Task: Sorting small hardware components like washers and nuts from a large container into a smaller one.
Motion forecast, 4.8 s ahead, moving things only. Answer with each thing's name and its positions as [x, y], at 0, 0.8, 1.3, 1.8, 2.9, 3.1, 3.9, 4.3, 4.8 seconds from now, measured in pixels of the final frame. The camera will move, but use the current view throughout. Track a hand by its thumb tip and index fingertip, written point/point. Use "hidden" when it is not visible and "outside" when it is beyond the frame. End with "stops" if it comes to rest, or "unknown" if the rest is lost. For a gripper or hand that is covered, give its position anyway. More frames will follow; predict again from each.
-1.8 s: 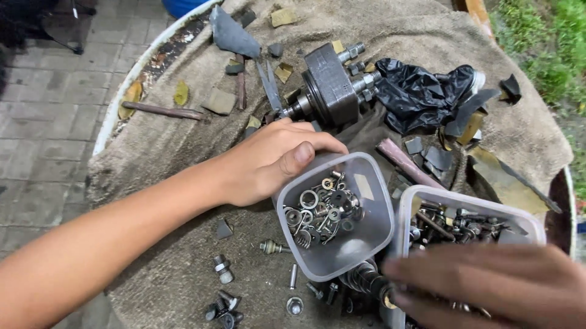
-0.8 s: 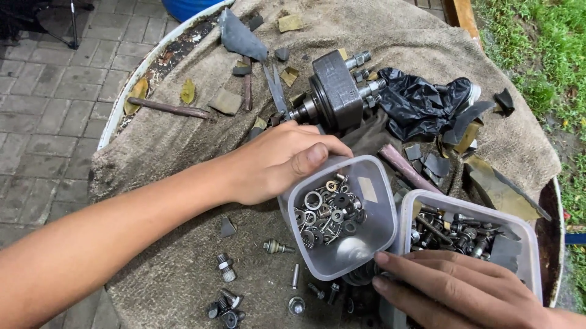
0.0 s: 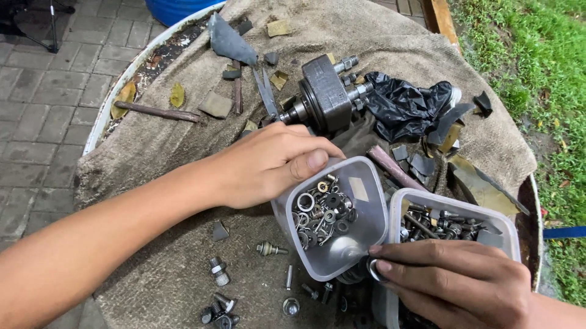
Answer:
small clear plastic container of washers: [334, 218] [317, 224] [299, 207] [282, 212] [307, 220] [308, 177] [353, 164] [351, 174] [344, 185]
left hand: [320, 158]/[344, 161] [324, 230]/[354, 165] [303, 184]/[333, 143] [287, 186]/[324, 140] [307, 171]/[334, 166] [298, 128]/[322, 119] [340, 227]/[353, 203] [354, 217]/[348, 174] [333, 178]/[338, 167]
right hand: [389, 286]/[377, 271] [413, 316]/[373, 275] [415, 250]/[388, 238] [388, 259]/[386, 251] [396, 284]/[379, 243] [414, 245]/[400, 192] [361, 214]/[375, 105] [365, 215]/[360, 131] [359, 228]/[344, 143]

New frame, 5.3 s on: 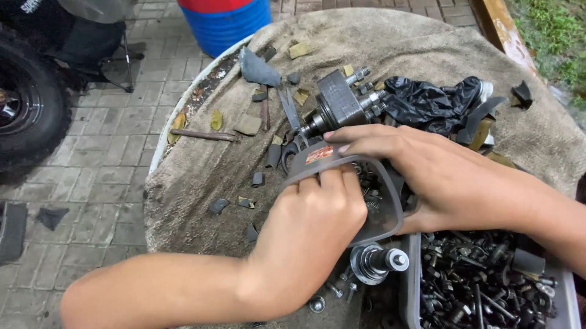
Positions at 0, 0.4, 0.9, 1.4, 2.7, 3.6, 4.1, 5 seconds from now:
left hand: [325, 184]/[333, 198] [328, 202]/[340, 205] [332, 193]/[343, 190] [350, 195]/[353, 187] [315, 202]/[350, 186] [313, 199]/[331, 191] [324, 200]/[340, 193] [398, 268]/[405, 273]
right hand: [373, 233]/[347, 150] [374, 232]/[352, 145] [370, 233]/[353, 146] [365, 238]/[352, 147] [388, 241]/[356, 144] [370, 242]/[350, 149] [376, 239]/[358, 143] [388, 237]/[360, 135]

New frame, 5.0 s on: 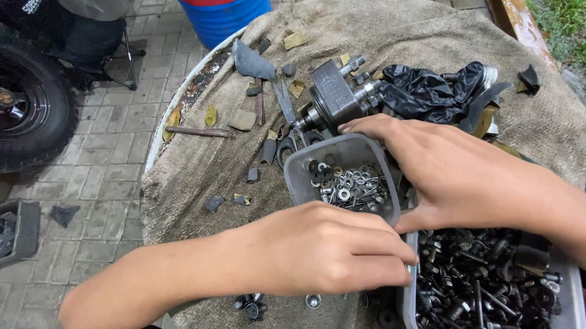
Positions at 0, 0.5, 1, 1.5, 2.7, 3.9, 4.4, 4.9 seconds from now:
flat silver washer: hidden hidden [408, 260] [404, 267] [400, 273] stops
left hand: [392, 268]/[399, 273] [387, 255]/[387, 268] [396, 273]/[400, 272] [391, 274]/[395, 269] [383, 216]/[361, 229] [371, 210]/[373, 165] [396, 245]/[369, 208] [389, 251]/[356, 210]
right hand: [386, 233]/[355, 129] [387, 231]/[354, 129] [391, 233]/[355, 128] [390, 231]/[354, 130] [398, 215]/[353, 148] [376, 231]/[356, 142] [382, 230]/[354, 156] [379, 225]/[357, 143]

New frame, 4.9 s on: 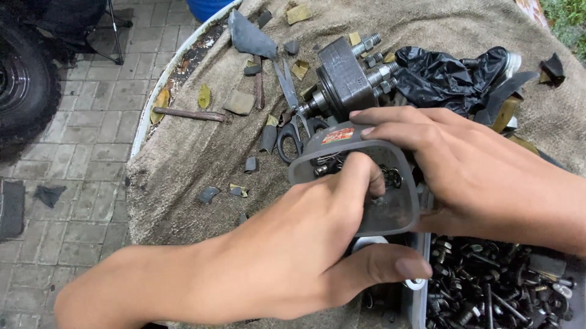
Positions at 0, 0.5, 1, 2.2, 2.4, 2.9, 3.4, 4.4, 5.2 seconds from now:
small clear plastic container of washers: [355, 183] [362, 179] [355, 182] [365, 174] [366, 176] [359, 177] [348, 174] [348, 179] [363, 173]
left hand: [422, 265]/[370, 208] [375, 183]/[353, 180] [339, 190]/[342, 195] [360, 188]/[384, 170] [351, 188]/[354, 175] [325, 173]/[328, 194] [426, 310]/[453, 300] [448, 303]/[457, 287] [420, 306]/[451, 264]
right hand: [390, 221]/[373, 133] [385, 220]/[374, 125] [377, 232]/[370, 135] [379, 221]/[371, 114] [381, 231]/[371, 118] [403, 229]/[369, 121] [392, 231]/[371, 119] [396, 223]/[369, 130] [394, 219]/[372, 118]

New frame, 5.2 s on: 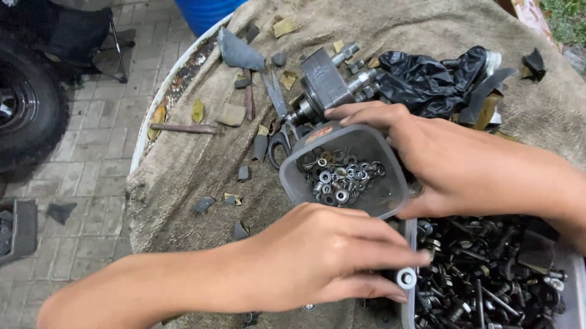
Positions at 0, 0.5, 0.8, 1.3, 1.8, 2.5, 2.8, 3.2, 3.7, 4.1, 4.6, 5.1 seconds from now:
small clear plastic container of washers: [344, 174] [346, 182] [336, 179] [343, 181] [349, 181] [349, 178] [352, 178] [351, 176] [344, 171] [339, 188] [340, 195] [342, 188]
small metal washer: hidden hidden hidden hidden hidden hidden hidden [383, 264] [370, 246] [365, 241] [393, 270] [393, 270]
left hand: [397, 298]/[427, 257] [331, 149]/[354, 98] [323, 133]/[347, 67] [322, 137]/[355, 98] [338, 139]/[365, 100] [330, 128]/[351, 101] [335, 128]/[355, 99] [335, 126]/[355, 99] [318, 121]/[342, 101] [322, 143]/[364, 115] [330, 154]/[374, 122] [326, 147]/[348, 115]
right hand: [376, 216]/[349, 121] [382, 211]/[355, 121] [409, 205]/[346, 111] [353, 226]/[326, 202] [353, 176]/[350, 189] [418, 328]/[399, 305] [394, 283]/[406, 270] [399, 290]/[395, 272] [379, 273]/[376, 255] [382, 265]/[363, 245] [386, 224]/[370, 179] [395, 291]/[392, 241]

